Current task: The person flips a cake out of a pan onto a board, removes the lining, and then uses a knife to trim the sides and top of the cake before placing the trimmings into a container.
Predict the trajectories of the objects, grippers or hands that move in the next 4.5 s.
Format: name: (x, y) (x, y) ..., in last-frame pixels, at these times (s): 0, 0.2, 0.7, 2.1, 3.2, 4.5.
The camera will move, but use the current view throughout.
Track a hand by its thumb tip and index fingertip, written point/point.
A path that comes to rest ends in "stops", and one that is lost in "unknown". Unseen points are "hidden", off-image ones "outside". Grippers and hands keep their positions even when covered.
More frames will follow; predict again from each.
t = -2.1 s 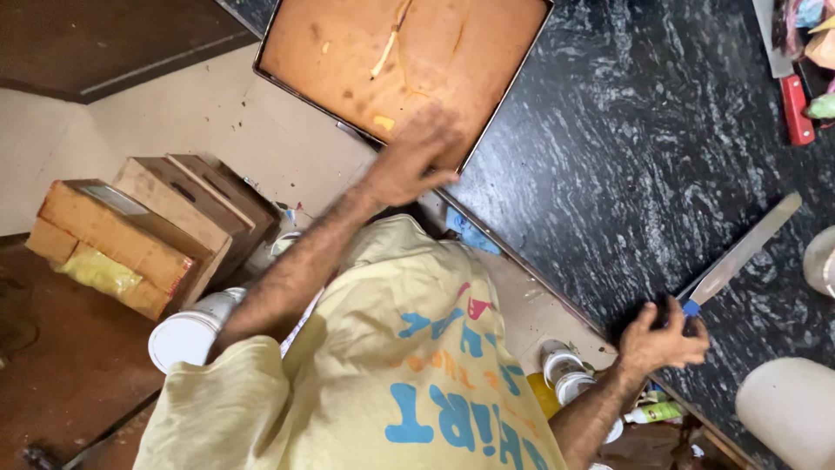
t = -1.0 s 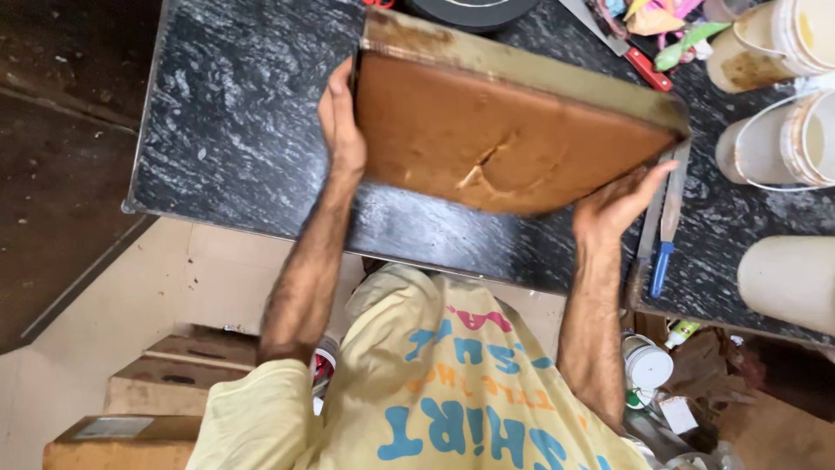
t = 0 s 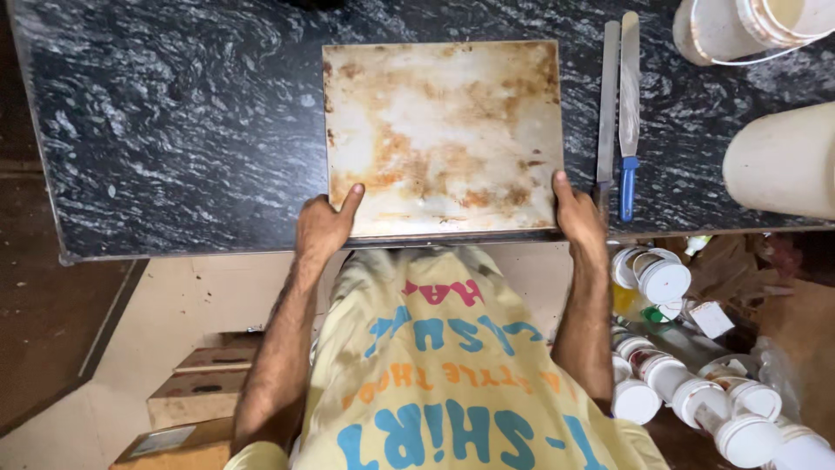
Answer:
rectangular metal baking pan: (444, 138) (445, 132) (457, 100) (153, 159) (119, 158) (119, 158)
golden-brown sheet cake: hidden hidden hidden (409, 138) (409, 138) (430, 124)
newspaper lining sheet: hidden hidden hidden (445, 133) hidden (146, 187)
left hand: (359, 186)/(333, 206) (365, 183)/(336, 202) (330, 168)/(315, 185) (85, 224)/(64, 199) unknown
right hand: (559, 170)/(562, 190) (559, 173)/(564, 190) (575, 173)/(596, 155) (511, 171)/(543, 171) (431, 138)/(472, 97) (549, 37)/(549, 32)

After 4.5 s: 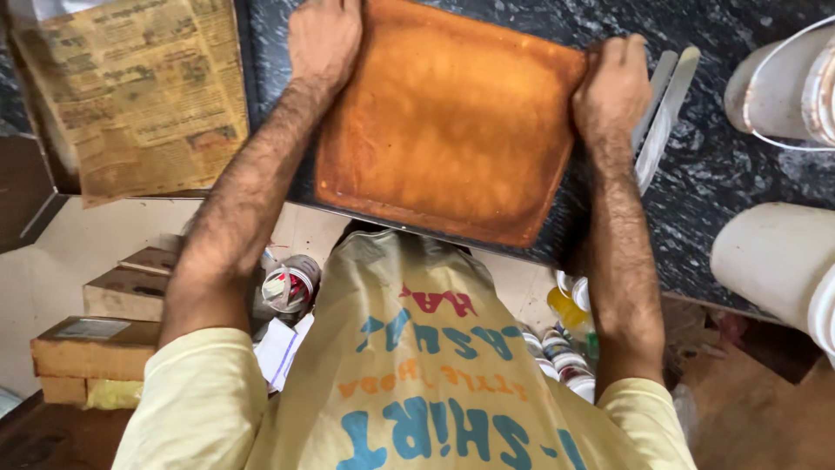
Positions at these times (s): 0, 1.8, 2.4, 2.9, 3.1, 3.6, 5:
golden-brown sheet cake: (447, 124) (419, 133) (419, 133) (421, 130) (423, 123) (417, 132) (430, 188)
left hand: (347, 13)/(343, 7) outside outside (352, 83)/(293, 10) (323, 63)/(298, 33) (329, 81)/(323, 61) (269, 139)/(319, 120)
right hand: (603, 61)/(604, 56) (432, 194)/(431, 196) (327, 152)/(355, 98) (535, 150)/(562, 130) (538, 129)/(547, 121) (508, 134)/(515, 112) (570, 228)/(549, 199)

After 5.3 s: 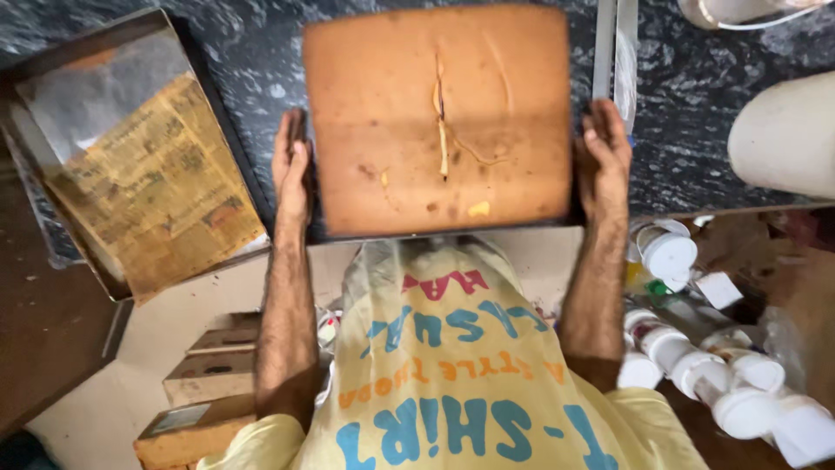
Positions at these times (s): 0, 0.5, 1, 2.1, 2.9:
golden-brown sheet cake: (441, 120) (436, 125) (438, 120) (444, 140) (479, 122)
long knife with dark handle: (604, 59) (604, 59) (620, 99) (557, 176) (705, 142)
left hand: (296, 145)/(298, 120) (402, 156)/(349, 110) (575, 190)/(582, 129) (384, 143)/(337, 93) (422, 126)/(377, 74)
right hand: (593, 139)/(596, 107) (490, 166)/(536, 122) (587, 197)/(620, 171) (543, 178)/(563, 164) (619, 225)/(636, 212)

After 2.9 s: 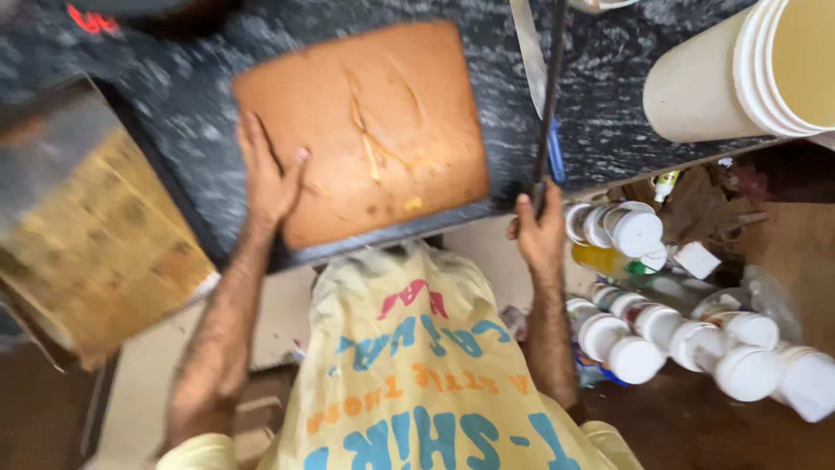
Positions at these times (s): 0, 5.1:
golden-brown sheet cake: (363, 134) (326, 140)
long knife with dark handle: (549, 98) (486, 148)
right hand: (519, 198)/(533, 181) (494, 210)/(508, 204)

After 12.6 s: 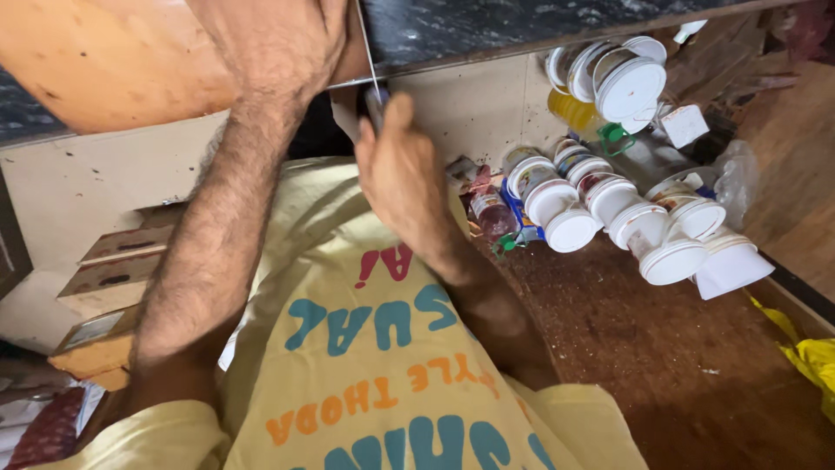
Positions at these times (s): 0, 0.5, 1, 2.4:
golden-brown sheet cake: (157, 20) (157, 20) (157, 20) outside
long knife with dark handle: (365, 33) (369, 32) (369, 56) outside
right hand: (364, 123)/(392, 117) (374, 148)/(397, 142) (380, 165)/(402, 157) outside

